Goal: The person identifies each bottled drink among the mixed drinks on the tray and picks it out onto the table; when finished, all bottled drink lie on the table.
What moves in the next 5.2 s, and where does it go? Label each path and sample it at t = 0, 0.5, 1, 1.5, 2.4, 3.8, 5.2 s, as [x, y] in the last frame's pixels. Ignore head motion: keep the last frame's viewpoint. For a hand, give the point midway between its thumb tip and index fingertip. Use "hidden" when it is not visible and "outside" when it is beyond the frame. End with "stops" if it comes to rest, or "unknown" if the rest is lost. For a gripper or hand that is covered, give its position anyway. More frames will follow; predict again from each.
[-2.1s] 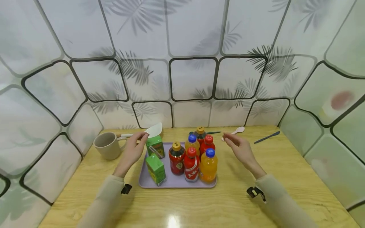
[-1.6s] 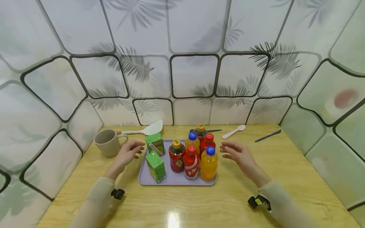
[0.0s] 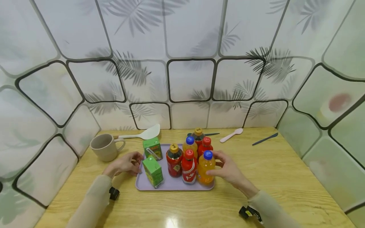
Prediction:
orange drink bottle with blue cap: [206, 169] [207, 168] [217, 162] [230, 156] [247, 152] [266, 143] [265, 142]
right hand: [206, 162] [206, 161] [217, 154] [230, 149] [248, 143] [269, 134] [268, 132]

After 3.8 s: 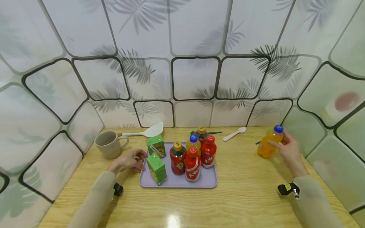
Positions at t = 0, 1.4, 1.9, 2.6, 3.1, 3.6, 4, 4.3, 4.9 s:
right hand: [273, 133] [272, 131] [277, 125] [258, 133] [233, 143] [215, 146] [209, 147] stops

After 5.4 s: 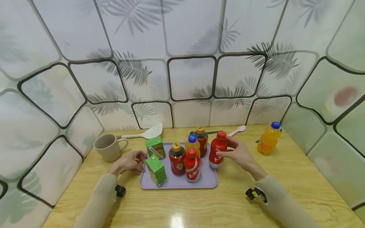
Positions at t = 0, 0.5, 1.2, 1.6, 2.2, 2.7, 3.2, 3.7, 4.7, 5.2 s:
red bottle with red cap: [218, 149] [234, 148] [256, 148] [264, 149] [272, 151] [277, 150] stops
right hand: [218, 144] [235, 142] [258, 142] [265, 144] [274, 144] [279, 143] [281, 143] [281, 143] [283, 140] [290, 140]

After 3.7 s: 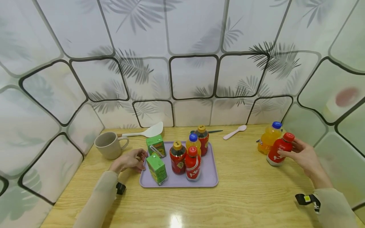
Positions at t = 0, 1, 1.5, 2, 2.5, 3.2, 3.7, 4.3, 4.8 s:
right hand: [282, 143] [284, 140] [291, 140] [282, 142] [259, 145] [226, 147] [214, 143] [206, 135] [202, 134]

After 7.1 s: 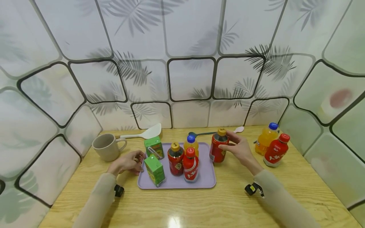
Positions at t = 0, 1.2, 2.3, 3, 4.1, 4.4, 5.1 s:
red-label tea bottle with yellow cap: [218, 146] [237, 155] [260, 158] [273, 160] [286, 165] stops
right hand: [222, 138] [240, 146] [265, 151] [279, 152] [291, 157] [293, 158] [294, 157]

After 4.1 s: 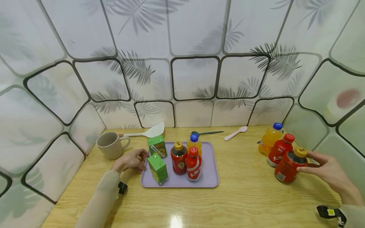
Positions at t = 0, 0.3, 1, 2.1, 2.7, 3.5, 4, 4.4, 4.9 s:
right hand: [296, 157] [298, 159] [299, 158] [303, 151] [302, 141] [265, 142] [237, 151] [226, 156] [215, 154]

